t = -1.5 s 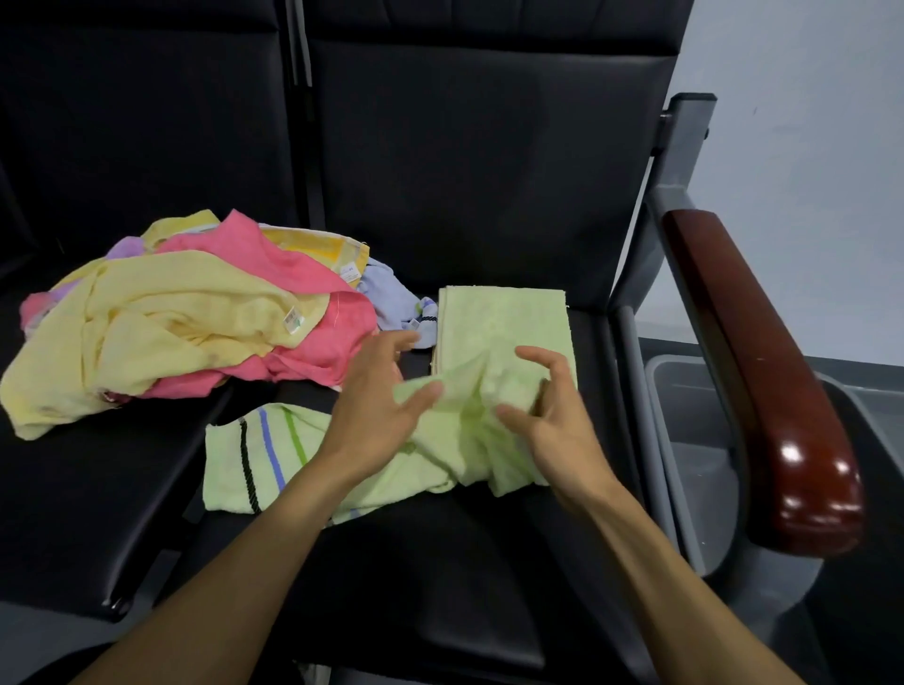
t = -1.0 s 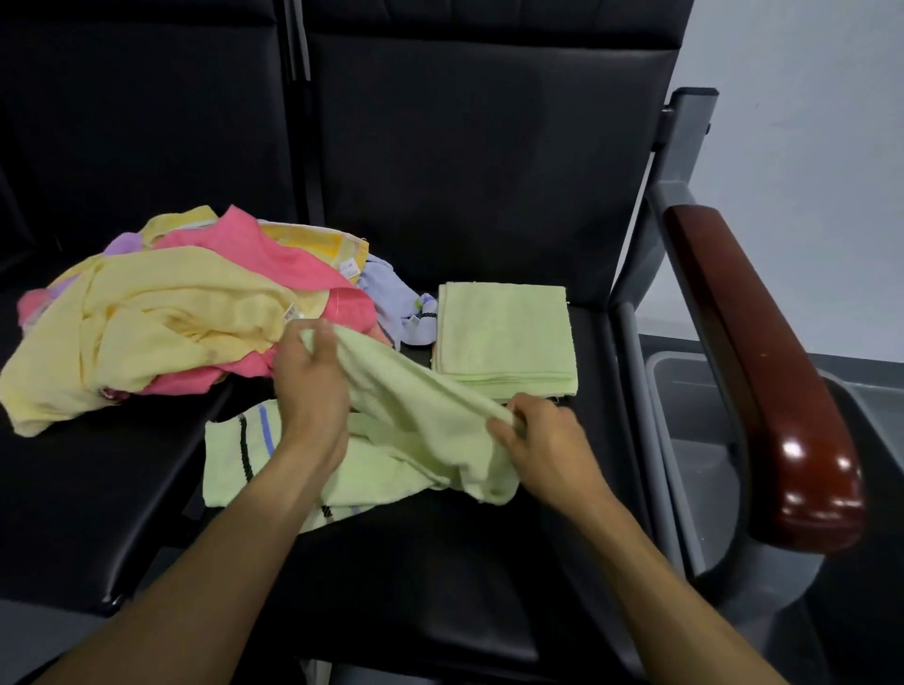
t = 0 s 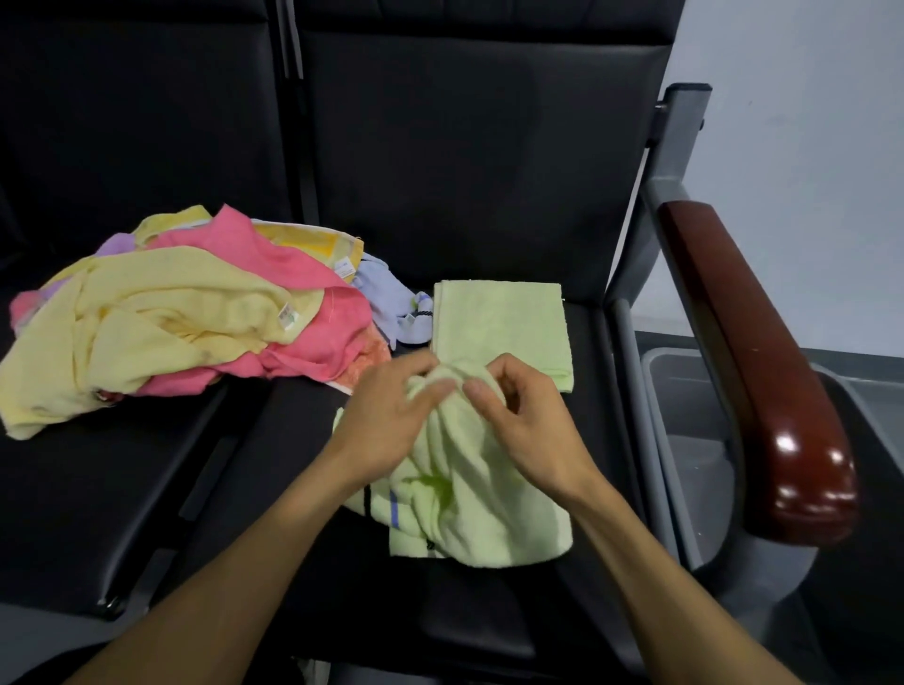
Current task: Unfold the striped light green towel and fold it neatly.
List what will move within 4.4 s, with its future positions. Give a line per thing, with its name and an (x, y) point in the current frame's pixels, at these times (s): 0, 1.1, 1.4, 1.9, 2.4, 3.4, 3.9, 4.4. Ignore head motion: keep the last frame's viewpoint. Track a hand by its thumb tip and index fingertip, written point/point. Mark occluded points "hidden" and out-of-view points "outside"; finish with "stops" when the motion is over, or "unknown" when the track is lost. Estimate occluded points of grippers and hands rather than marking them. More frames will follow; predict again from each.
striped light green towel: (459, 473) (415, 441) (422, 457) (414, 443) (425, 457) (432, 443) (444, 460) (403, 453)
left hand: (460, 379)/(441, 396) (341, 332)/(348, 346) (423, 352)/(431, 361) (395, 329)/(397, 343) (439, 353)/(416, 373) (380, 342)/(389, 360) (457, 371)/(461, 362) (381, 328)/(392, 354)
right hand: (466, 382)/(480, 404) (449, 438)/(470, 444) (433, 421)/(433, 398) (455, 400)/(446, 392) (426, 405)/(437, 410) (454, 407)/(493, 432) (459, 402)/(474, 390) (392, 461)/(452, 473)

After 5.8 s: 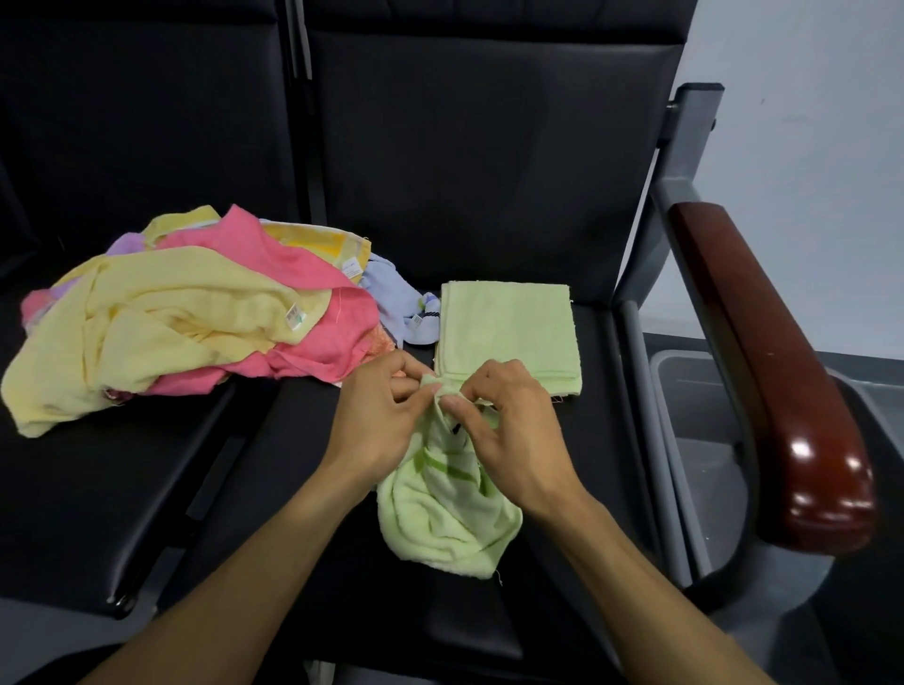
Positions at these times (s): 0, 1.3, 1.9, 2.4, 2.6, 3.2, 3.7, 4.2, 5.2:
striped light green towel: (446, 487) (435, 463) (429, 462) (424, 451) (422, 450) (397, 449) (397, 452) (418, 443) (415, 424)
left hand: (440, 382)/(436, 385) (376, 358)/(382, 367) (333, 368)/(339, 365) (317, 362)/(322, 357) (310, 361)/(316, 356) (311, 359)/(319, 357) (337, 366)/(341, 368) (292, 353)/(298, 353) (276, 336)/(279, 335)
right hand: (442, 393)/(457, 423) (484, 406)/(534, 437) (502, 428)/(542, 446) (514, 430)/(565, 443) (534, 443)/(566, 443) (531, 448)/(524, 432) (494, 415)/(489, 412) (559, 456)/(585, 457) (598, 406)/(616, 414)

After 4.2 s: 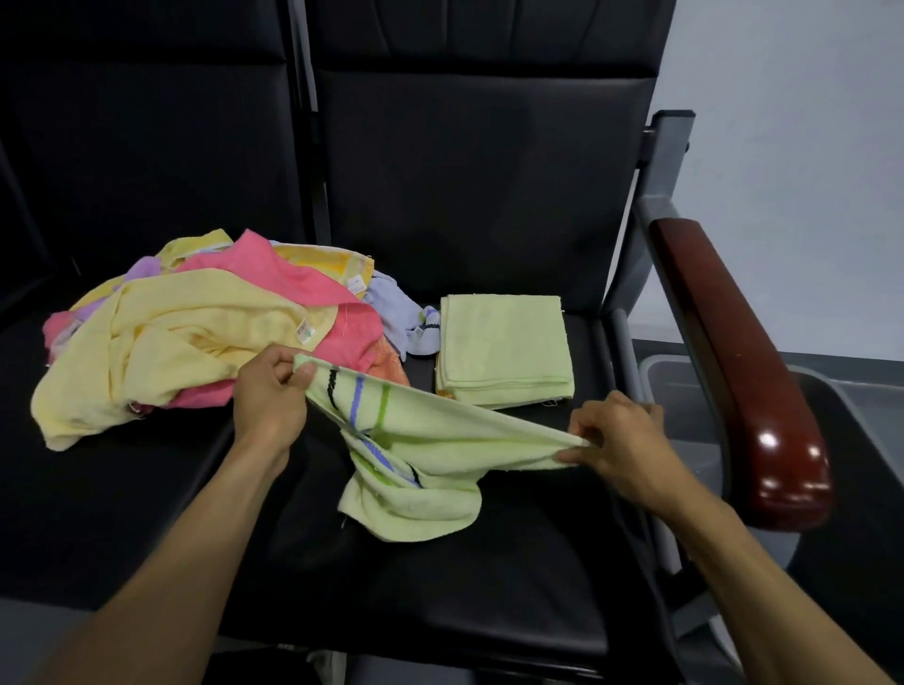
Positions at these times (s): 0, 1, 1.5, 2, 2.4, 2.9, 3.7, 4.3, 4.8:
striped light green towel: (424, 445) (421, 427) (439, 394) (461, 370) (469, 445) (470, 628) (452, 528) (463, 555) (458, 560)
left hand: (305, 366)/(312, 365) (292, 350)/(295, 349) (233, 243)/(232, 264) (172, 179)/(172, 200) (85, 190)/(111, 217) (192, 339)/(207, 354) (353, 368)/(356, 377) (456, 427)/(446, 436) (469, 423)/(443, 433)
right hand: (553, 454)/(577, 453) (586, 406)/(603, 412) (708, 251)/(697, 265) (731, 209)/(734, 237) (902, 221)/(844, 248) (774, 366)/(751, 372) (565, 373)/(571, 398) (462, 428)/(464, 436) (472, 436)/(449, 440)

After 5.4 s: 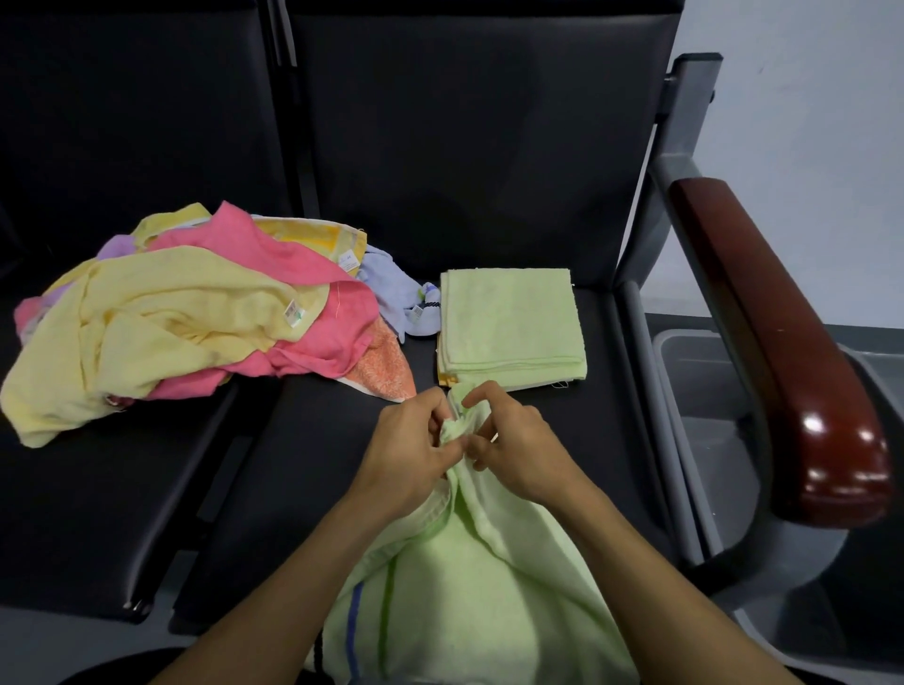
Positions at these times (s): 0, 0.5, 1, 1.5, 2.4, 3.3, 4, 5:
striped light green towel: (466, 572) (449, 554) (440, 542) (437, 535) (452, 538) (487, 484) (470, 572) (453, 521)
left hand: (464, 438)/(444, 435) (423, 420)/(416, 417) (386, 391)/(388, 392) (383, 381)/(383, 387) (344, 290)/(356, 295) (282, 213)/(298, 233) (370, 383)/(366, 423) (392, 336)/(418, 379)
right hand: (463, 438)/(463, 409) (517, 433)/(518, 428) (509, 400)/(512, 406) (515, 395)/(507, 377) (588, 327)/(602, 364) (748, 201)/(720, 268) (587, 380)/(597, 417) (538, 349)/(526, 391)

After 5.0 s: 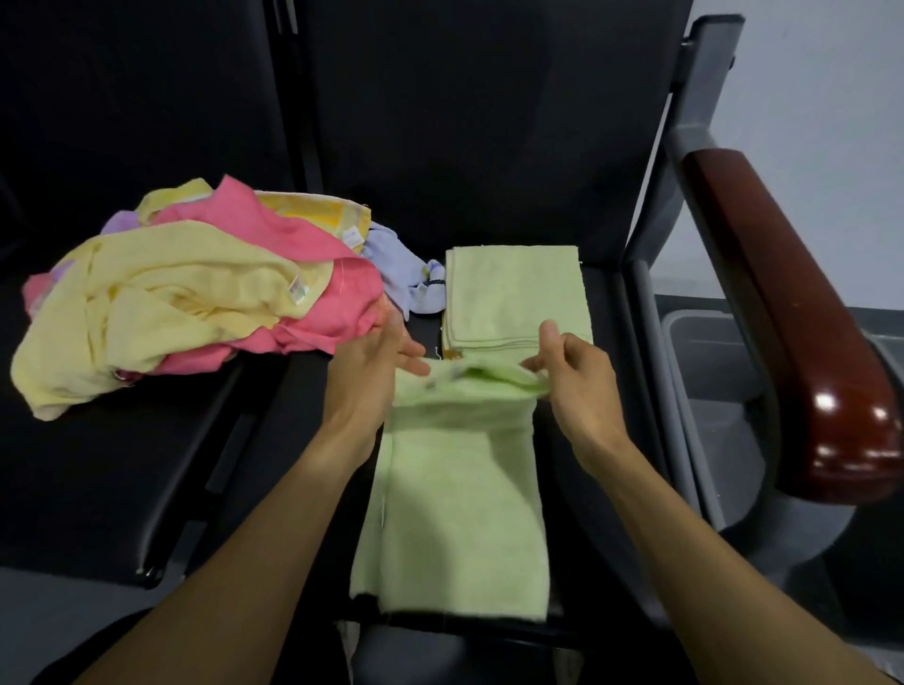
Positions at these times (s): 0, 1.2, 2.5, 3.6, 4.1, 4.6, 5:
striped light green towel: (456, 494) (466, 447) (470, 480) (492, 414) (504, 292) (510, 299) (510, 299)
left hand: (396, 311)/(422, 354) (410, 438)/(430, 392) (436, 429)/(411, 402) (446, 410)/(468, 380) (475, 303)/(471, 264) (471, 316)/(471, 271) (270, 328)/(269, 296)
right hand: (543, 324)/(531, 367) (529, 444)/(511, 395) (499, 427)/(521, 401) (545, 420)/(515, 358) (534, 290)/(539, 252) (520, 305)/(520, 274) (319, 324)/(315, 287)

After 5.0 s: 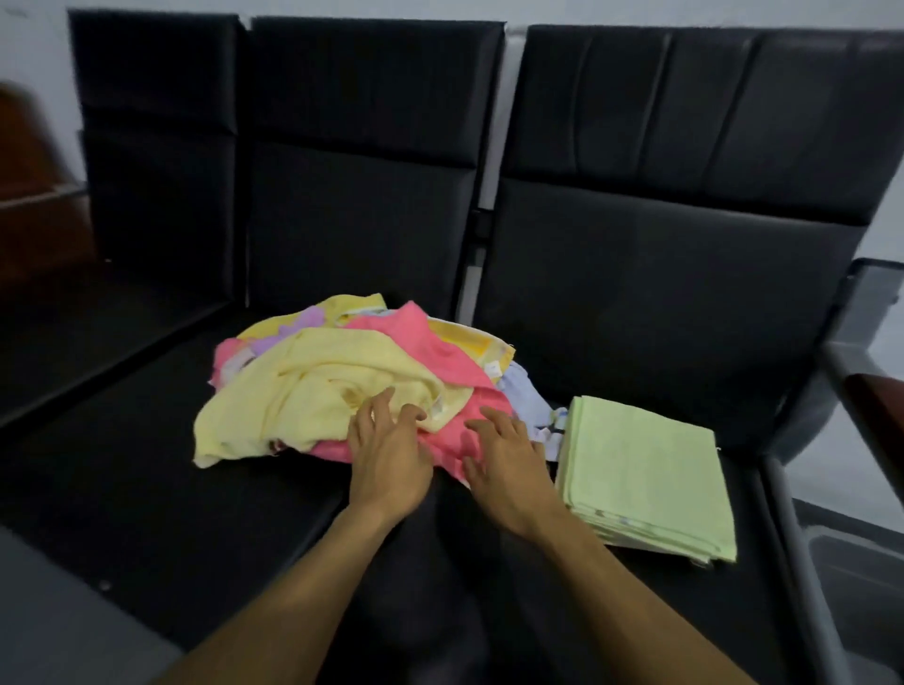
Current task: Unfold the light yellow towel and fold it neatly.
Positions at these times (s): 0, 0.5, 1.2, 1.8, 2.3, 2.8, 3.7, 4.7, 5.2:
light yellow towel: (328, 384) (324, 390) (333, 394) (347, 386) (387, 444) (433, 441) (565, 611) (533, 546) (552, 610)
left hand: (418, 441)/(423, 411) (346, 441)/(360, 420) (322, 426)/(325, 420) (310, 422)/(262, 406) (339, 406)/(359, 417) (368, 396)/(385, 449) (685, 639)/(661, 592) (459, 433)/(462, 437) (613, 560)/(625, 515)
right hand: (466, 451)/(467, 414) (379, 469)/(373, 430) (362, 463)/(346, 438) (402, 380)/(376, 371) (391, 431)/(376, 435) (473, 392)/(454, 409) (679, 576)/(666, 557) (657, 551)/(689, 570) (621, 557)/(605, 558)

